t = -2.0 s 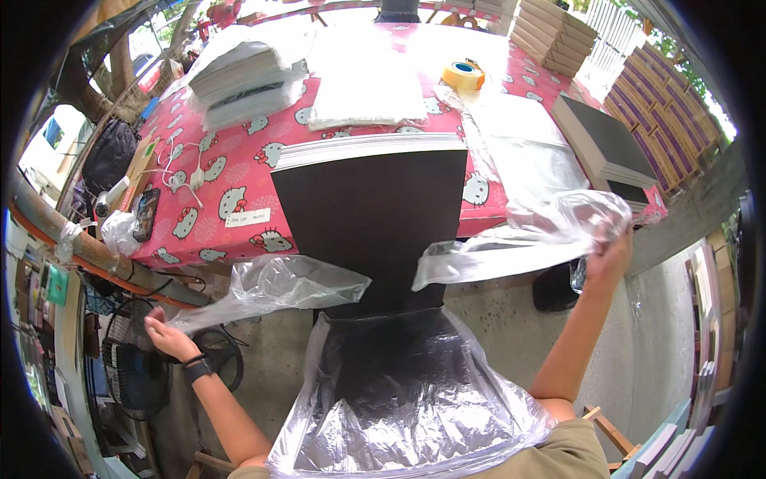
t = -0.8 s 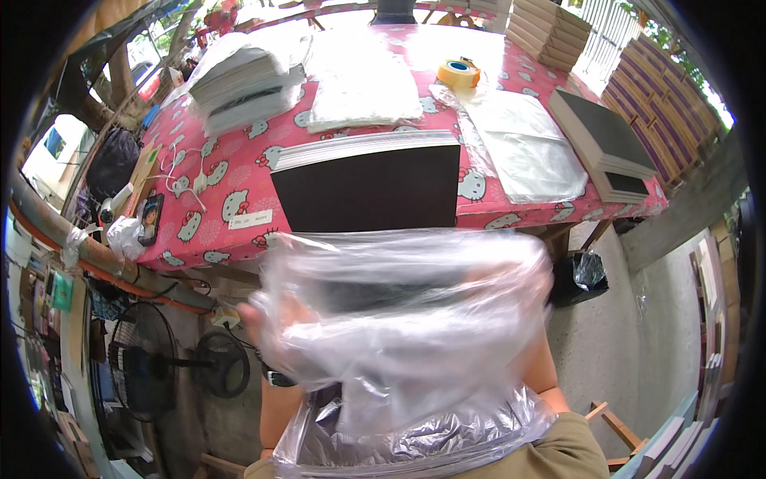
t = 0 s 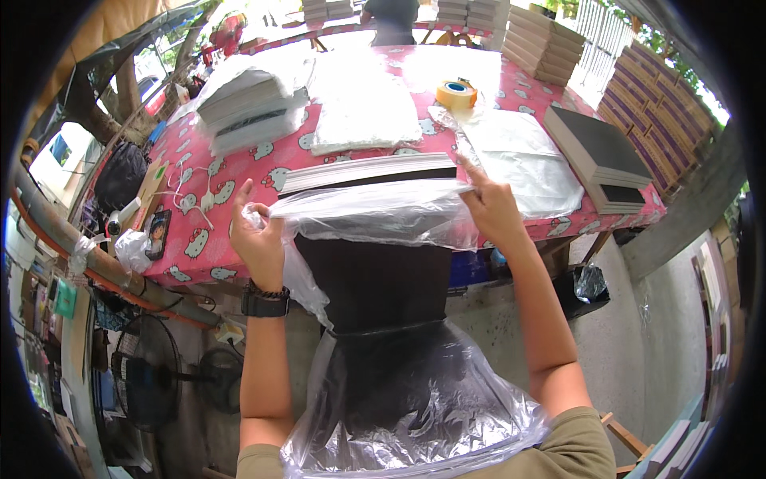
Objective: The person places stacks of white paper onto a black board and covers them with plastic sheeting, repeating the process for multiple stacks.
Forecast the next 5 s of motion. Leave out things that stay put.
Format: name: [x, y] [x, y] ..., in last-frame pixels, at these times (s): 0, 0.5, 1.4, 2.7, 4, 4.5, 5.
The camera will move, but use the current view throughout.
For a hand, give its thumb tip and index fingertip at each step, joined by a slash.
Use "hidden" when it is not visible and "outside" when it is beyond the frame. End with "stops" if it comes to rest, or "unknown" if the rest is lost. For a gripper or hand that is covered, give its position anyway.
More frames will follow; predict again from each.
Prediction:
clear plastic bag: [371, 213] [383, 278] [403, 396] stops
clear plastic bag: [305, 287] [289, 302] [276, 313] [404, 288] [406, 283] [377, 218] [379, 292]
black and white board: [377, 263] [383, 303] [403, 395] stops
black and white board: hidden [372, 248] [372, 248] [372, 248] [372, 248] [377, 268] [380, 298]
left hand: [275, 216]/[253, 187] [258, 271]/[262, 268] [223, 288]/[227, 282] [339, 320]/[342, 312] [290, 293]/[294, 247] [258, 226]/[262, 214] [274, 294]/[287, 287]
right hand: [464, 196]/[462, 161] [473, 239]/[463, 234] [447, 297]/[437, 291] [481, 218]/[469, 238] [483, 244]/[474, 229] [463, 197]/[462, 204] [471, 271]/[462, 260]

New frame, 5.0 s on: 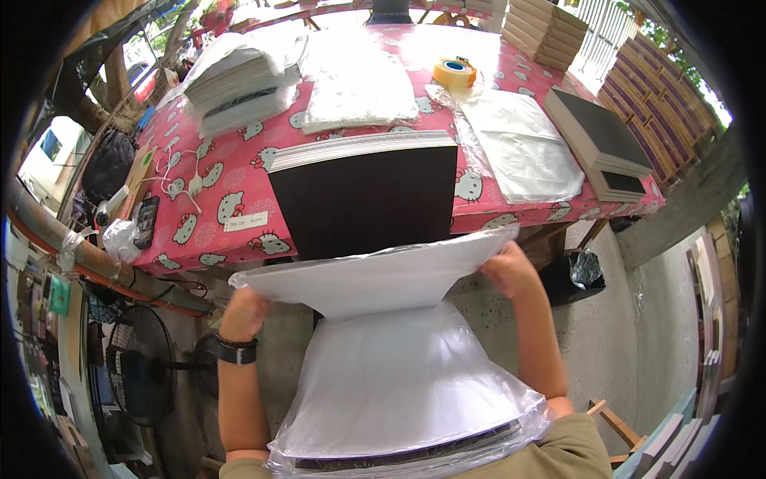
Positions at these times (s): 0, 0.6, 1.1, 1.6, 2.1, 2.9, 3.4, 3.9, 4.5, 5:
clear plastic bag: [377, 275] [401, 387] [401, 394] [399, 389] [401, 389] [401, 387] [402, 404] stops
clear plastic bag: hidden hidden hidden hidden hidden [531, 154] [541, 160] [448, 274] [403, 284] [370, 283]
black and white board: [377, 281] [401, 385] [402, 391] stops
left hand: [265, 276]/[279, 268] [308, 299]/[303, 305] [335, 333]/[341, 328] [328, 322]/[333, 324] [328, 319]/[334, 322] [328, 318]/[333, 322] [303, 309]/[296, 298] [366, 277]/[367, 271] [378, 255]/[386, 247] [322, 237]/[350, 249]
right hand: [473, 253]/[464, 241] [456, 275]/[458, 272] [441, 317]/[442, 312] [512, 184]/[514, 180] [529, 175]/[529, 179] [543, 174]/[547, 175] [569, 180]/[568, 182] [382, 260]/[394, 255] [388, 261]/[398, 268] [404, 254]/[400, 264]

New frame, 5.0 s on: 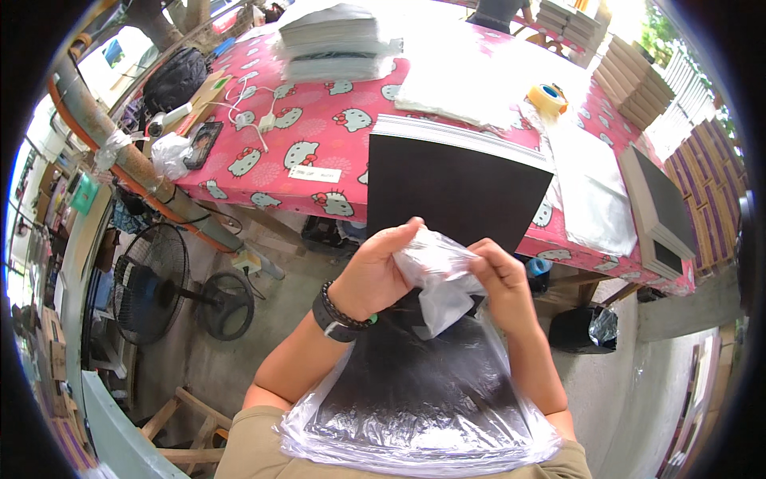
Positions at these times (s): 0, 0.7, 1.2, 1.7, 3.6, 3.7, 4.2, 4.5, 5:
clear plastic bag: [439, 275] [414, 299] [386, 319] [456, 206] [417, 380] [417, 381] [418, 381] [417, 383] [447, 376]
black and white board: [449, 201] [449, 201] [449, 201] [438, 248] [417, 378] [417, 380] [418, 381] [417, 384] [447, 376]
left hand: [409, 216]/[433, 236] [303, 205]/[339, 202] [267, 232]/[311, 223] [348, 169]/[328, 132] [353, 279]/[347, 280] [354, 274]/[352, 274] [374, 306]/[379, 302] [365, 302]/[364, 299] [390, 332]/[400, 322]
right hand: [478, 258]/[470, 265] [492, 394]/[483, 382] [509, 403]/[476, 385] [554, 212]/[559, 191] [481, 328]/[482, 325] [482, 326]/[481, 324] [484, 304]/[483, 300] [500, 335]/[482, 324] [511, 273]/[509, 271]

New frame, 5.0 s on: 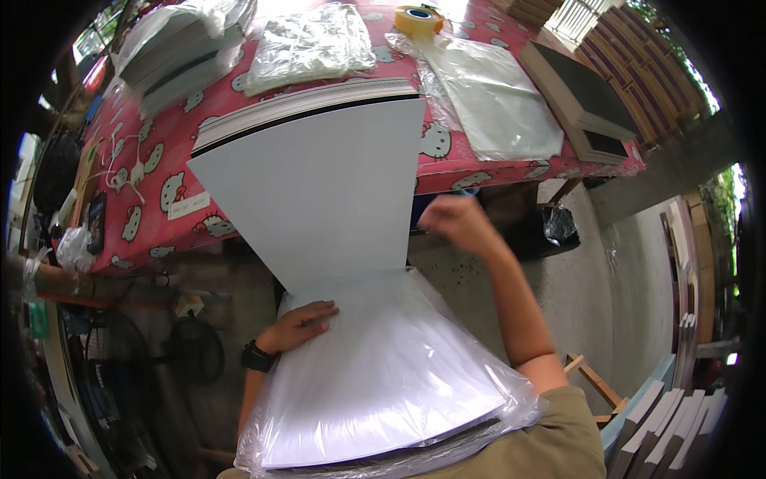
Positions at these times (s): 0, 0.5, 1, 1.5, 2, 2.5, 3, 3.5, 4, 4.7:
clear plastic bag: hidden [496, 105] [532, 121] [352, 289] [316, 253] [321, 271] [341, 282] [495, 202] [310, 325] [305, 316]
clear plastic bag: hidden hidden hidden hidden hidden hidden hidden [191, 308] [176, 264] [170, 295]
left hand: [326, 328]/[335, 312] [323, 316]/[326, 302] [302, 310]/[301, 292] [362, 278]/[358, 261] [322, 242]/[322, 231] [324, 249]/[326, 245] [301, 266]/[320, 256] [119, 317]/[116, 301] [205, 287]/[225, 290] [202, 331]/[220, 291]
right hand: [431, 220]/[429, 218] [501, 120]/[513, 118] [556, 113]/[552, 114] [355, 219]/[349, 201] [342, 242]/[345, 235] [344, 241]/[352, 244] [353, 247]/[351, 247] [576, 168]/[560, 179] [392, 350]/[388, 343] [428, 335]/[405, 327]

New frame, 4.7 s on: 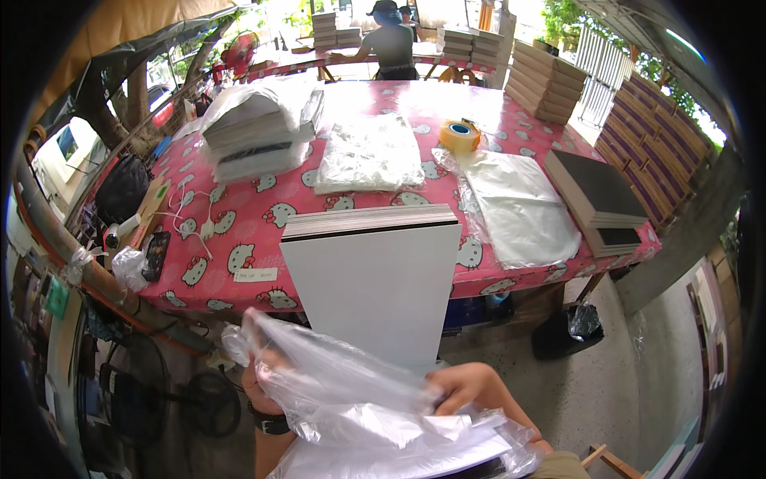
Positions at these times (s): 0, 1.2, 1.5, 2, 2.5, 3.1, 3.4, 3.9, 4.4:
clear plastic bag: [347, 383] [376, 282] [379, 285] [383, 349] [400, 422] [416, 422] stops
clear plastic bag: [236, 344] [248, 263] [249, 267] [286, 328] [309, 359] [285, 313] [316, 324] [356, 333] [361, 344]
black and white board: [375, 293] [383, 318] [385, 320] [383, 354] [400, 419] [416, 422] stops
left hand: [257, 378]/[280, 352] [282, 280]/[277, 251] [268, 275]/[266, 270] [306, 364]/[308, 363] [300, 354]/[291, 341] [306, 281]/[326, 269] [336, 296]/[349, 270] [360, 317]/[364, 314] [358, 316]/[364, 314]
right hand: [447, 406]/[429, 400] [469, 253]/[465, 235] [475, 258]/[474, 258] [462, 345]/[459, 343] [445, 336]/[450, 331] [389, 384]/[381, 374] [357, 324]/[359, 301] [383, 310]/[383, 312] [382, 323]/[385, 323]

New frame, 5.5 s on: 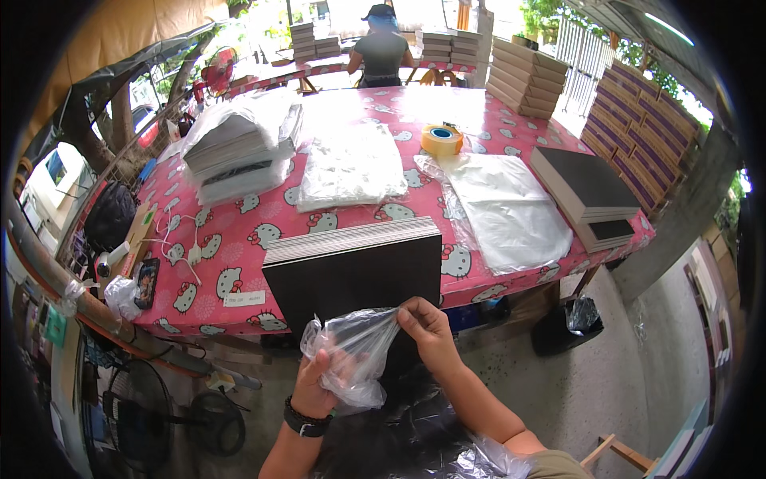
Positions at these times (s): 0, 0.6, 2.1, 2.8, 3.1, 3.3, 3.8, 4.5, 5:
clear plastic bag: [357, 353] [500, 338] [360, 295] [379, 351] [370, 389] [384, 435] [390, 451] stops
clear plastic bag: hidden [303, 383] [293, 356] [279, 390] [275, 365] [280, 369] [242, 363] [349, 348] [360, 354]
black and white board: [357, 287] [357, 287] [368, 334] [378, 364] [369, 391] [384, 434] [390, 451] stops
left hand: [318, 346]/[340, 350] [222, 358]/[230, 356] [269, 289]/[259, 258] [278, 354]/[284, 352] [306, 390]/[303, 383] [321, 384]/[310, 376] [190, 323]/[193, 309] [342, 314]/[364, 293] [340, 325]/[353, 335]
right hand: [390, 326]/[391, 327] [585, 284]/[571, 289] [453, 273]/[447, 242] [458, 321]/[449, 316] [446, 360]/[443, 358] [438, 357]/[438, 354] [430, 426]/[398, 425] [375, 318]/[373, 316] [372, 326]/[374, 327]

